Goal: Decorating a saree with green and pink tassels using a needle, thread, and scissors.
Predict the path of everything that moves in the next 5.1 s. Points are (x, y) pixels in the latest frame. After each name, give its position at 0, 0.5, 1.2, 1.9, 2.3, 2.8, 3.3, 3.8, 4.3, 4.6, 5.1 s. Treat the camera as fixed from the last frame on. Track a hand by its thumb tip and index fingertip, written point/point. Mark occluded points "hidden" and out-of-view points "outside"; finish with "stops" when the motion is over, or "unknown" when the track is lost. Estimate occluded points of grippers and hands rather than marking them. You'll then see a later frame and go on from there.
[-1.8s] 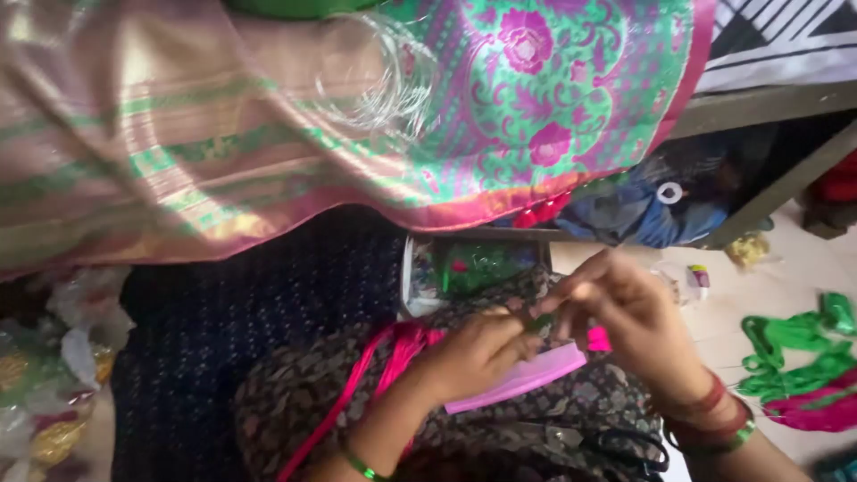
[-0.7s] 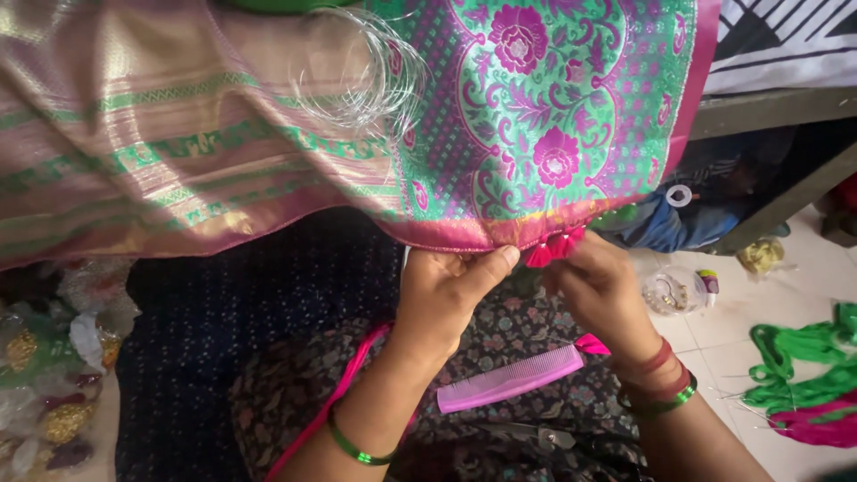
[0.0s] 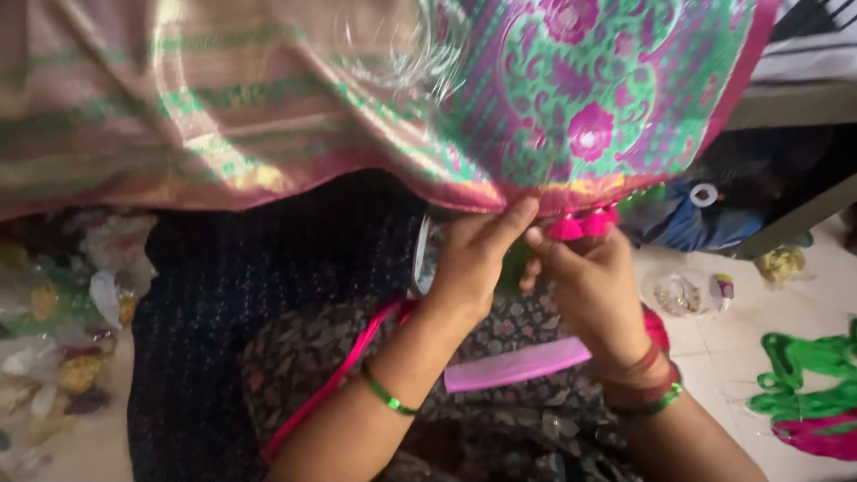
pink plastic comb: (517, 367) (517, 367) (517, 367) (517, 367) (517, 367) (517, 367) (517, 367) (516, 375) (619, 274) (582, 249) (566, 280)
green thread tassel: (514, 261) (518, 248) (523, 229) (528, 228) (520, 221) (510, 214) (528, 243) (533, 222) (525, 222) (527, 212) (521, 222)
sewing needle: hidden hidden (616, 156) hidden hidden hidden hidden (530, 277) stops
pink and green silk saree: (415, 100) (399, 116) (397, 98) (397, 99) (403, 88) (396, 94) (422, 124) (433, 124) (410, 116) (376, 120) (384, 111)
left hand: (524, 204)/(542, 207) (530, 204)/(542, 194) (526, 193)/(541, 184) (521, 218)/(540, 223) (513, 214)/(534, 225) (506, 212)/(518, 214) (534, 215)/(526, 193) (536, 195)/(543, 182) (544, 202)/(551, 210) (544, 197)/(545, 209) (537, 199)/(536, 212)
right hand: (533, 232)/(530, 225) (580, 195)/(586, 203) (589, 157)/(597, 141) (505, 317)/(529, 295) (571, 192)/(531, 195) (529, 182)/(515, 192) (543, 243)/(536, 240) (527, 391)/(508, 368) (655, 276)/(601, 241) (650, 260)/(603, 221) (632, 271)/(574, 260)

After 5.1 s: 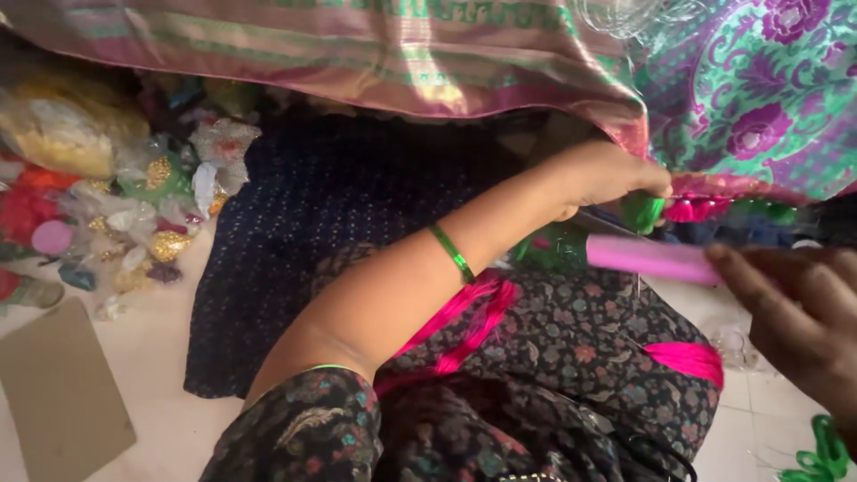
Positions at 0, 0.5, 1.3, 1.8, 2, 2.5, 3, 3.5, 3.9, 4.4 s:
pink plastic comb: (703, 265) (572, 374) stops
green thread tassel: (641, 210) (643, 216) (644, 209) (627, 210) (620, 210) (604, 210) (668, 231) (648, 218) stops
pink and green silk saree: (536, 67) (542, 57) (551, 52) (547, 61) (546, 60) (550, 58) (563, 63) (557, 59) (556, 54) (568, 52)
left hand: (671, 190)/(659, 205) (659, 194)/(651, 188) (502, 118)/(522, 117) (634, 206)/(627, 228) (650, 212)/(648, 221) (637, 183)/(648, 180) (662, 209)/(674, 214) (640, 196)/(647, 204) (636, 203)/(650, 207) (653, 202)/(634, 227)
right hand: (759, 285)/(705, 253) (604, 381)/(579, 358) (657, 206)/(635, 221) (643, 218)/(606, 236) (648, 223)/(612, 248) (617, 120)/(648, 88) (664, 280)/(662, 274) outside (635, 264)/(644, 208) (662, 263)/(661, 250)

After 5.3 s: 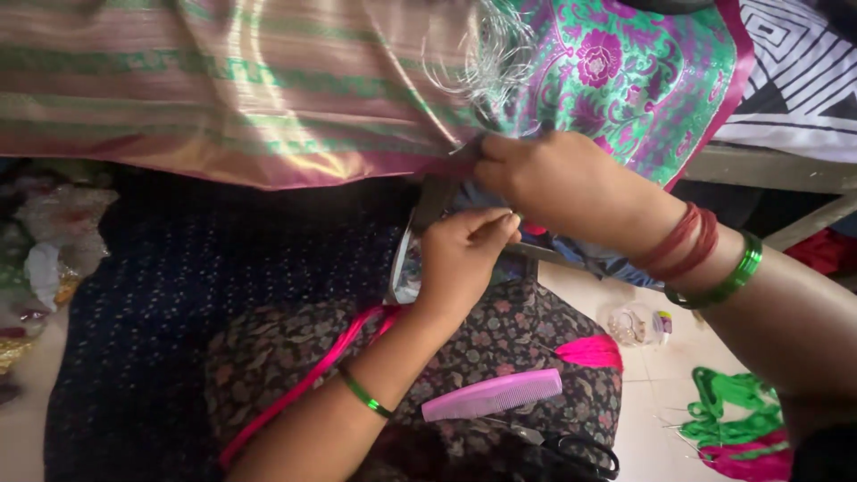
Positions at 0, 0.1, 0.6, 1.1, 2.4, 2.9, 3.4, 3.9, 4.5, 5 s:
pink and green silk saree: (408, 87) (408, 86) (410, 92) (417, 94) (430, 95) (449, 99) (453, 100) (450, 98) (454, 96) (448, 97)
left hand: (511, 220)/(513, 220) (513, 216)/(514, 207) (514, 227)/(517, 226) (515, 229)/(512, 225) (511, 225)/(515, 221) (536, 233)/(534, 225) (541, 231)/(524, 226) (539, 235)/(531, 232) (538, 237)/(534, 230) (529, 233)/(527, 223)
right hand: (510, 189)/(497, 178) (516, 184)/(509, 174) (535, 233)/(533, 218) (516, 219)/(509, 203) (521, 204)/(520, 198) (562, 222)/(560, 224) (546, 218)/(538, 220) (541, 221)/(546, 223) (565, 224)/(561, 214) (571, 237)/(561, 222)

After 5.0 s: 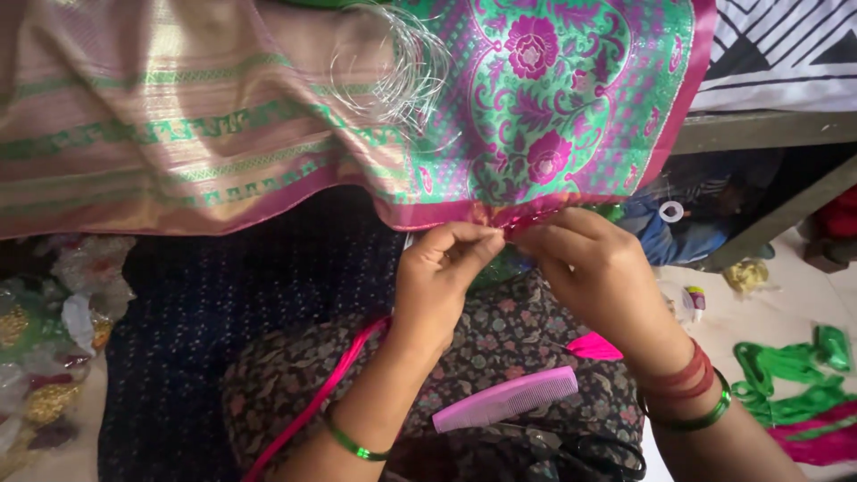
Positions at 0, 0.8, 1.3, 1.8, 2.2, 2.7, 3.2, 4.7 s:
left hand: (496, 245)/(494, 235) (487, 248)/(475, 247) (488, 248)/(480, 253) (503, 254)/(500, 253) (509, 265)/(511, 257) (487, 229)/(504, 194) (474, 233)/(485, 215) (493, 229)/(490, 228)
right hand: (534, 248)/(519, 234) (501, 255)/(487, 236) (500, 251)/(485, 236) (519, 250)/(520, 234) (529, 228)/(533, 221) (529, 236)/(526, 227) (529, 235)/(515, 220) (510, 226)/(521, 193)

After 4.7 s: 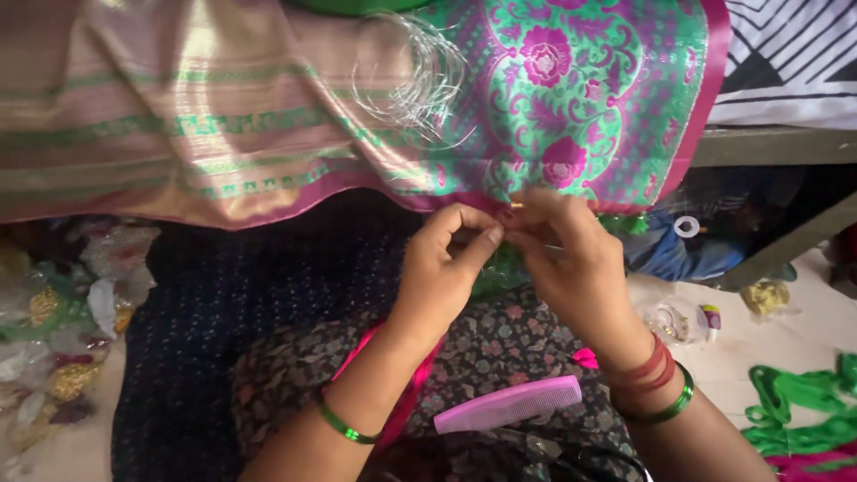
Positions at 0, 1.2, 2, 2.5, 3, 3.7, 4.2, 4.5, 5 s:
black-handled scissors: (560, 450) (560, 450) (560, 450) (561, 467) (576, 421) (600, 347) (633, 296) (624, 277) (616, 268)
green thread tassel: hidden hidden (502, 226) (492, 238) (496, 230) (493, 223) (488, 222) (486, 224) (485, 233)
pink and green silk saree: (399, 114) (385, 114) (368, 114) stops
left hand: (500, 234)/(496, 233) (503, 248)/(500, 241) (490, 248)/(488, 246) (488, 262)/(484, 261) (484, 239)/(481, 242) (466, 238)/(465, 240) (473, 275)/(484, 266) (462, 267)/(466, 266) (467, 276)/(468, 273)
right hand: (516, 232)/(527, 199) (521, 247)/(522, 236) (509, 263)/(508, 260) outside/(578, 461) unknown

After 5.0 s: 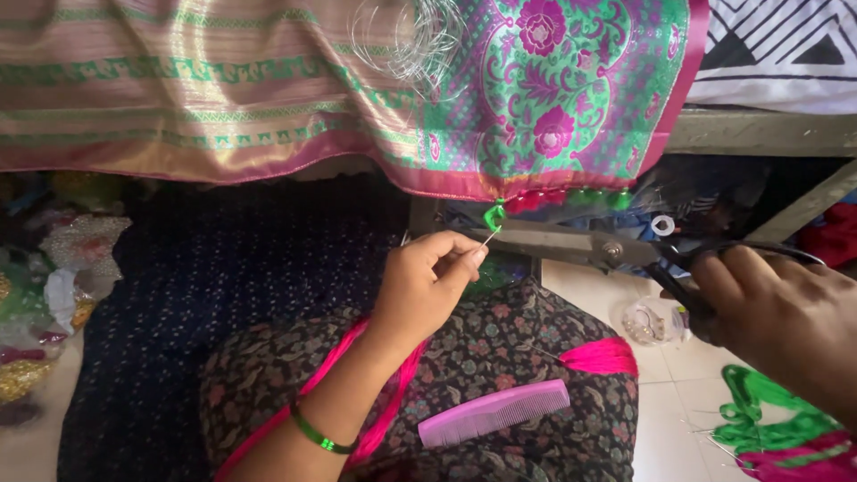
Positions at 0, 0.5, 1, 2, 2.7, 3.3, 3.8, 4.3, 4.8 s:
pink plastic comb: (494, 411) (494, 411) (494, 411) (494, 411) (494, 411) (494, 411) (494, 411) (495, 404) (601, 334)
black-handled scissors: (623, 252) (619, 259) (605, 286) (528, 426) stops
green thread tassel: (494, 217) (498, 223) (506, 219) (506, 219) (506, 219) (506, 219) (506, 219) (532, 221) (518, 230)
sewing needle: (490, 237) (488, 247) (465, 274) (466, 298) (531, 325) hidden hidden hidden hidden
small clear plastic container: (647, 321) (647, 321) (647, 321) (647, 321) (647, 321) (663, 307) (667, 330) (686, 331) (686, 331)
pink and green silk saree: (388, 87) (388, 87) (388, 87) (388, 87) (388, 87) (388, 87) (388, 87) (461, 133) (436, 131)
left hand: (480, 254)/(480, 252) (473, 265)/(472, 264) (442, 284)/(448, 280) (457, 312)/(456, 312) (521, 327)/(521, 321) (494, 341)/(496, 331) (463, 277)/(463, 265) (541, 195)/(543, 171) (533, 198)/(531, 198)
right hand: (694, 317)/(710, 278) (682, 313)/(703, 279) (669, 352)/(673, 319) (517, 275)/(520, 250) (550, 333)/(548, 321) (672, 319)/(680, 312) (669, 355)/(666, 345) (535, 403)/(524, 388) (636, 352)/(611, 328)

